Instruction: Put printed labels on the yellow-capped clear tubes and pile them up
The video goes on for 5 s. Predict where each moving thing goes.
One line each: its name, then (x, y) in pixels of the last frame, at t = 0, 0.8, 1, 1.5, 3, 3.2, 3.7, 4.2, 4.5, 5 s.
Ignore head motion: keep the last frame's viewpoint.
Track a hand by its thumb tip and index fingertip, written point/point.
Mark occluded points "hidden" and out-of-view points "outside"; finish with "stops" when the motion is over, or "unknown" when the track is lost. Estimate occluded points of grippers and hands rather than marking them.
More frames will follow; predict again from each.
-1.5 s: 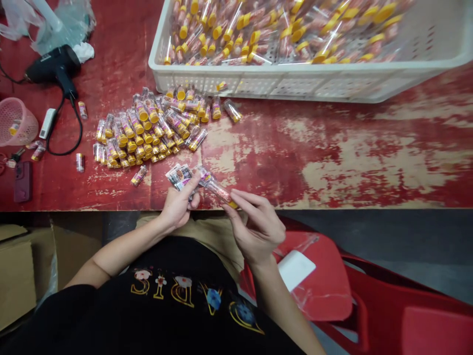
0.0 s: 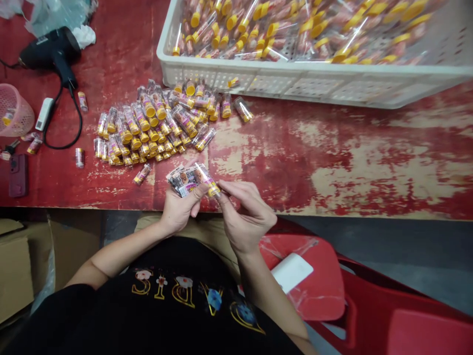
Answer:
handful of printed labels: (183, 178) (165, 174) (158, 174) (176, 161) (187, 154) (195, 153) (197, 160) (199, 167) (201, 171) (201, 176)
yellow-capped clear tube: (207, 181) (202, 135) (174, 97) hidden hidden hidden hidden hidden hidden hidden
yellow-capped clear tube: hidden hidden hidden hidden hidden hidden (233, 156) (240, 151) (267, 182) (268, 193)
left hand: (209, 183)/(199, 193) (178, 165)/(187, 163) (168, 164)/(177, 165) (187, 147)/(193, 155) (209, 143)/(199, 147) (210, 149)/(198, 153) (219, 153)/(204, 157) (224, 156)/(212, 159) (221, 161)/(211, 167) (224, 169)/(214, 170)
right hand: (217, 194)/(217, 185) (212, 141)/(209, 134) (191, 100)/(186, 92) (254, 59)/(260, 56) (219, 128)/(224, 122) (230, 116)/(234, 107) (217, 151)/(212, 155) (242, 156)/(233, 158) (276, 184)/(279, 168) (271, 197)/(278, 181)

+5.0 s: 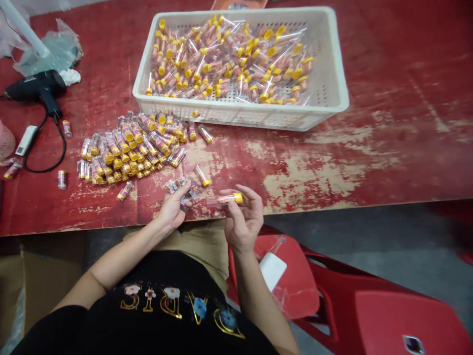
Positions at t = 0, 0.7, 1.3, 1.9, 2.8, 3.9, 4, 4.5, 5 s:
handful of printed labels: (178, 189) (181, 192) (178, 189) (179, 197) (142, 190) (174, 184) (177, 186) (179, 184) (176, 187)
yellow-capped clear tube: (230, 199) (225, 195) (204, 204) (196, 200) (153, 129) hidden hidden hidden hidden
yellow-capped clear tube: (202, 176) (202, 176) (202, 176) (202, 176) (202, 176) (208, 185) (209, 188) (215, 183) (213, 203)
left hand: (195, 182)/(188, 184) (193, 181)/(188, 187) (198, 192)/(190, 193) (202, 206)/(192, 204) (152, 184)/(153, 181) (186, 177)/(184, 186) (197, 183)/(183, 191) (199, 180)/(186, 189) (196, 180)/(188, 190)
right hand: (232, 202)/(235, 189) (226, 196)/(231, 183) (213, 221)/(212, 209) (205, 211)/(205, 203) (171, 145)/(167, 137) (201, 183)/(199, 183) (200, 186)/(197, 186) (206, 189)/(208, 176) (209, 207)/(210, 195)

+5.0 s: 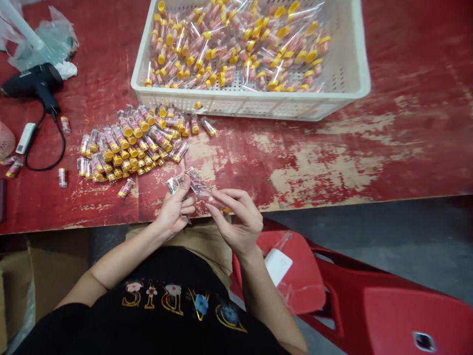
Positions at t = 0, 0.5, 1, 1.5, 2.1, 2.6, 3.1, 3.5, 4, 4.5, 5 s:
handful of printed labels: (176, 184) (174, 189) (174, 190) (172, 199) (155, 191) (137, 187) (152, 182) (150, 176) (153, 172) (166, 180) (171, 177)
yellow-capped clear tube: (216, 201) (204, 202) (204, 199) (196, 197) (175, 179) hidden hidden hidden hidden hidden hidden
left hand: (197, 177)/(189, 187) (200, 187)/(188, 189) (197, 190)/(188, 194) (199, 204)/(186, 205) (172, 186)/(173, 188) (150, 179)/(154, 179) (165, 175)/(166, 179) (165, 169)/(162, 175) (173, 167)/(170, 169) (186, 177)/(182, 178) (187, 169)/(183, 176)
right hand: (211, 205)/(212, 192) (209, 217)/(210, 200) (203, 216)/(211, 197) (206, 205)/(209, 196) (188, 184)/(185, 176) (179, 121)/(174, 114) unknown

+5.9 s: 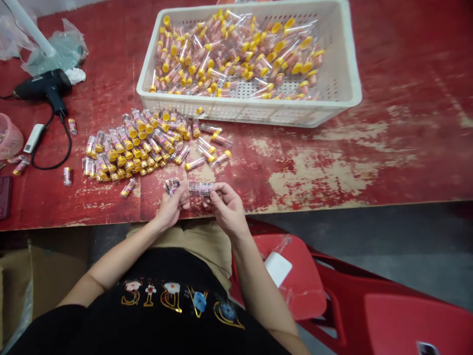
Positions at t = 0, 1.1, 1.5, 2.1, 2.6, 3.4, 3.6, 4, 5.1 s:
handful of printed labels: (172, 187) (198, 179) (203, 181) (205, 181) (200, 178) (204, 181) (204, 182) (203, 182) (196, 180)
left hand: (187, 179)/(189, 185) (216, 185)/(206, 182) (223, 186)/(211, 181) (223, 187)/(210, 186) (218, 185)/(206, 180) (223, 186)/(210, 178) (223, 187)/(210, 177) (222, 187)/(209, 178) (215, 185)/(207, 180)
right hand: (212, 192)/(212, 193) (244, 214)/(241, 205) (370, 300)/(353, 286) outside outside outside outside outside unknown

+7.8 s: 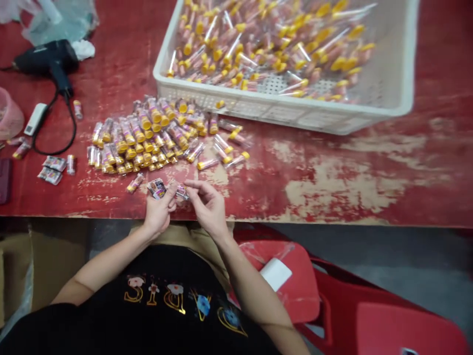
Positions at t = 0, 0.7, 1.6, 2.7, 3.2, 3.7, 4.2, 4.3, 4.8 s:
handful of printed labels: (157, 188) (170, 180) (183, 204) (167, 203) (141, 189) (160, 186) (165, 192) (165, 193) (173, 197)
yellow-capped clear tube: (222, 153) (227, 185) (206, 212) (193, 206) (145, 117) hidden hidden hidden hidden
yellow-capped clear tube: (208, 164) (208, 164) (208, 164) (208, 164) (208, 164) (211, 169) (209, 189) (210, 183) (219, 199)
left hand: (183, 185)/(170, 194) (191, 175)/(180, 185) (209, 214)/(199, 215) (196, 211)/(193, 192) (144, 180)/(154, 177) (168, 178)/(174, 175) (181, 181)/(174, 177) (181, 180)/(177, 179) (185, 185)/(184, 186)
right hand: (187, 190)/(185, 185) (231, 195)/(231, 179) (209, 231)/(216, 211) (205, 220)/(203, 208) (147, 124)/(143, 119) (202, 179)/(200, 171) (191, 182)/(192, 190) (203, 183)/(198, 185) (221, 205)/(234, 188)

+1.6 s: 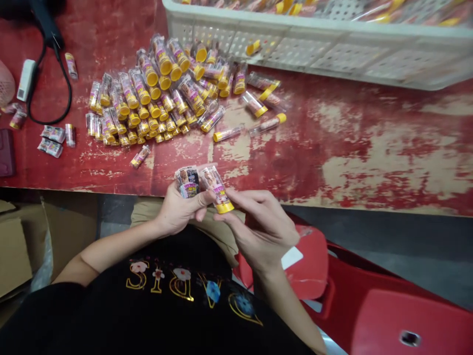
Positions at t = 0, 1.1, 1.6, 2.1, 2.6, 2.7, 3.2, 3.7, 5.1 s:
handful of printed labels: (188, 180) (170, 179) (142, 163) (163, 159) (168, 166) (168, 168) (177, 173) (176, 174) (180, 177)
yellow-capped clear tube: (217, 189) (201, 183) (144, 68) hidden hidden hidden hidden hidden hidden
yellow-capped clear tube: (228, 133) (228, 133) (228, 133) (227, 138) (222, 162) (225, 154) (235, 174) (229, 184) (233, 188)
left hand: (221, 192)/(208, 194) (205, 188)/(202, 166) (145, 153)/(156, 149) (173, 150)/(179, 146) (188, 152)/(180, 148) (188, 152)/(183, 151) (193, 158)/(192, 159) (187, 158)/(186, 159) (198, 162)/(197, 166)
right hand: (218, 211)/(230, 188) (215, 199)/(214, 184) (146, 75)/(140, 69) (214, 152)/(212, 142) (201, 154)/(201, 164) (215, 154)/(209, 157) (238, 181)/(257, 159) (236, 168)/(221, 168) (231, 198)/(254, 180)

